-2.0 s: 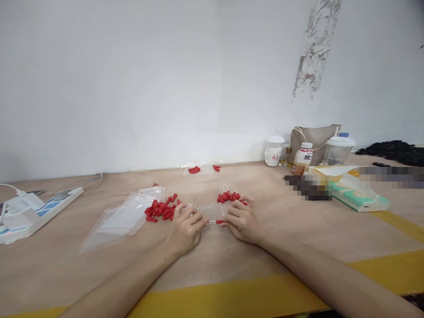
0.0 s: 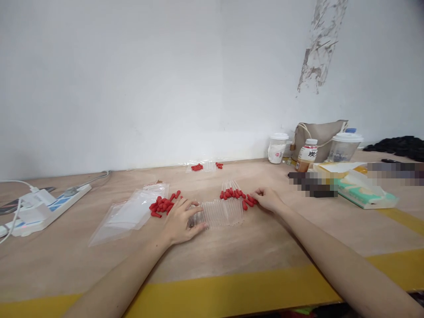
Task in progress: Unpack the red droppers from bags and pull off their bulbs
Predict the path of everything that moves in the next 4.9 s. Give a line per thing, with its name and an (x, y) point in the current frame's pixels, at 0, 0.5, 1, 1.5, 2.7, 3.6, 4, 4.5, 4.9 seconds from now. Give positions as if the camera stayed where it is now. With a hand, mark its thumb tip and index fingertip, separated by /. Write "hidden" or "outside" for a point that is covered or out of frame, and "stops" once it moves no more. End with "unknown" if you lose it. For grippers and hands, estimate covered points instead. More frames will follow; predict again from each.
red rubber bulb: hidden hidden hidden (240, 194) (225, 213) (226, 212) (254, 185) (247, 196) (249, 199)
clear glass dropper tube: hidden hidden hidden (236, 186) (213, 214) (214, 213) (198, 196) (205, 210) hidden
left hand: (205, 225)/(205, 211) (203, 229)/(207, 212) (203, 230)/(207, 210) (203, 230)/(207, 209) (213, 215)/(214, 215) (203, 212)/(205, 213) (195, 203)/(202, 197) (208, 217)/(211, 216) (213, 235)/(215, 214)
right hand: (252, 194)/(254, 199) (248, 195)/(251, 203) (250, 190)/(254, 198) (241, 194)/(249, 199) (224, 216)/(226, 212) (231, 208)/(232, 211) (255, 188)/(253, 186) (246, 194)/(249, 195) (247, 193)/(249, 197)

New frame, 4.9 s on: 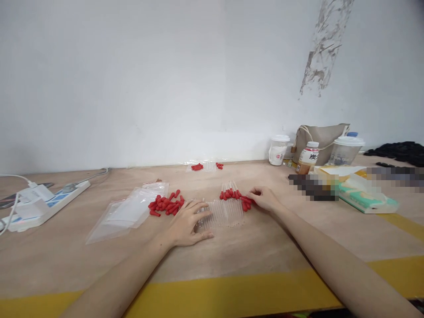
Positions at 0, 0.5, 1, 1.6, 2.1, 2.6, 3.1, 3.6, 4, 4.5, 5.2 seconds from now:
red rubber bulb: (238, 194) (238, 194) (233, 192) (229, 208) (221, 215) (243, 194) (250, 192) (251, 194) (249, 198) hidden hidden
clear glass dropper tube: hidden hidden (230, 185) (215, 204) (213, 215) (195, 204) (206, 201) (207, 211) hidden hidden hidden
red rubber bulb: hidden hidden hidden hidden hidden hidden hidden hidden hidden (230, 192) (226, 212)
clear glass dropper tube: hidden hidden hidden hidden hidden hidden hidden hidden hidden (227, 186) (214, 215)
left hand: (212, 235)/(215, 214) (208, 231)/(212, 209) (204, 237)/(204, 199) (210, 211)/(205, 198) (214, 214)/(215, 215) (190, 206)/(195, 204) (201, 204)/(207, 202) (215, 220)/(212, 217) (214, 235)/(210, 208) (212, 225)/(213, 211) (211, 218)/(215, 205)
right hand: (247, 194)/(249, 198) (248, 186)/(248, 190) (231, 190)/(234, 196) (232, 211)/(237, 214) (227, 214)/(222, 212) (249, 196)/(245, 194) (253, 192)/(255, 190) (251, 192)/(249, 196) (250, 191)/(249, 191) (223, 192)/(231, 197) (233, 212)/(235, 213)

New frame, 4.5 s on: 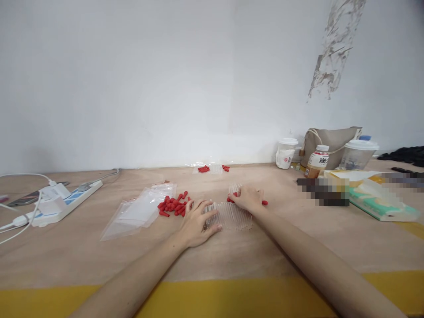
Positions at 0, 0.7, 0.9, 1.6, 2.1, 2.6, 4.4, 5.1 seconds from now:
red rubber bulb: (237, 194) (235, 214) (233, 216) (231, 220) (246, 209) (261, 189) hidden hidden
clear glass dropper tube: (235, 188) (222, 217) (222, 218) (223, 221) (216, 212) (214, 199) hidden hidden
red rubber bulb: hidden hidden hidden hidden (246, 197) (246, 197) hidden (232, 217)
clear glass dropper tube: hidden hidden hidden hidden hidden (242, 188) hidden (225, 217)
left hand: (221, 226)/(221, 213) (219, 219)/(223, 206) (222, 220)/(225, 213) (221, 220)/(226, 221) (213, 215)/(217, 215) (209, 205)/(215, 198) (217, 226)/(218, 207) (221, 221)/(226, 215)
right hand: (230, 194)/(239, 199) (241, 214)/(244, 215) (239, 215)/(242, 217) (238, 218)/(235, 222) (250, 210)/(246, 211) (263, 192)/(263, 187) unknown

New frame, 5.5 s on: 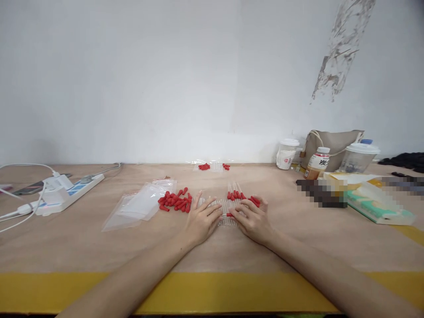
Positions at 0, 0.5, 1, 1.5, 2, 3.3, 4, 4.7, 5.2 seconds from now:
red rubber bulb: (230, 215) (231, 219) (260, 186) (258, 199) (257, 202) hidden hidden hidden hidden
clear glass dropper tube: (223, 215) (223, 218) (212, 195) (218, 204) (224, 217) hidden hidden hidden hidden
red rubber bulb: hidden hidden (243, 196) (243, 196) (243, 196) (245, 190) (236, 211) (237, 218) (240, 219)
clear glass dropper tube: hidden hidden hidden hidden hidden (239, 181) (228, 212) (229, 218) (231, 218)
left hand: (221, 216)/(225, 214) (219, 217)/(223, 219) (206, 204)/(214, 192) (215, 208)/(222, 204) (228, 223)/(230, 217) (224, 219)/(226, 209) (227, 213)/(228, 210) (223, 215)/(229, 217) (225, 215)/(231, 218)
right hand: (235, 214)/(231, 212) (239, 218)/(234, 219) (263, 190)/(258, 183) (254, 199)/(256, 199) (251, 203)/(252, 206) (243, 187)/(249, 191) (240, 212)/(239, 213) (244, 216)/(237, 219) (246, 218)/(241, 220)

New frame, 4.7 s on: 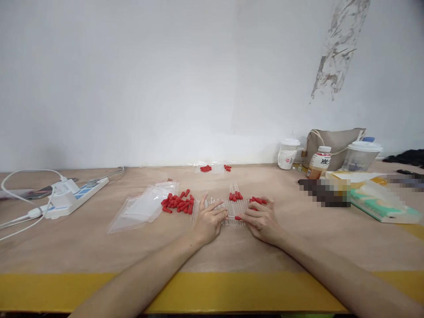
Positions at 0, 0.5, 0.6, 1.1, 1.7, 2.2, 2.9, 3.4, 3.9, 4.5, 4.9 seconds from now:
red rubber bulb: (238, 218) (242, 220) (243, 217) (259, 200) (267, 195) (265, 204) (263, 204) hidden hidden hidden hidden
clear glass dropper tube: (231, 218) (232, 219) (234, 216) (217, 204) (223, 208) (231, 210) hidden hidden hidden hidden hidden
red rubber bulb: hidden hidden hidden (240, 196) (240, 196) (240, 196) (240, 196) (240, 196) (241, 202) (242, 213) (239, 216)
clear glass dropper tube: hidden hidden hidden hidden hidden hidden hidden (237, 187) (235, 196) (232, 212) (232, 216)
left hand: (225, 216)/(231, 217) (227, 216)/(232, 219) (228, 215)/(232, 217) (218, 205)/(223, 205) (221, 208)/(227, 208) (230, 217)/(240, 203) (237, 229)/(238, 212) (234, 227)/(233, 207) (216, 210)/(219, 203) (229, 217)/(231, 207) (231, 217)/(234, 216)
right hand: (245, 217)/(239, 219) (247, 218)/(242, 220) (247, 216)/(243, 218) (258, 202)/(258, 206) (266, 197)/(271, 198) (261, 210)/(263, 206) (260, 211)/(261, 204) (261, 191)/(263, 194) unknown

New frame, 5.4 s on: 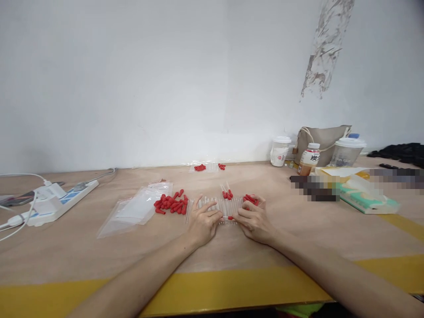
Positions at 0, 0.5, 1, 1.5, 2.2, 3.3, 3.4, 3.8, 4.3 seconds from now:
red rubber bulb: (231, 218) (232, 215) (258, 188) (259, 197) (256, 199) hidden hidden hidden hidden
clear glass dropper tube: (225, 218) (225, 216) (210, 199) (218, 197) (222, 205) hidden hidden hidden hidden
glass dropper with red bulb: (229, 192) (229, 192) (229, 192) (229, 192) (229, 192) (230, 190) (231, 188) (235, 194) (227, 213)
red rubber bulb: hidden hidden hidden hidden hidden (262, 183) (259, 182) (247, 181) (241, 185)
left hand: (222, 216)/(226, 218) (222, 214)/(225, 215) (204, 207)/(211, 196) (215, 202)/(218, 203) (229, 215)/(226, 209) (224, 230)/(218, 200) (224, 229)/(218, 200) (215, 208)/(212, 189) (223, 214)/(225, 214)
right hand: (239, 215)/(237, 220) (238, 215)/(235, 217) (262, 190)/(256, 186) (260, 199)/(263, 197) (257, 196)/(256, 198) (231, 193)/(235, 195) (233, 188)/(236, 193) (245, 196)/(243, 194) (236, 213)/(232, 212)

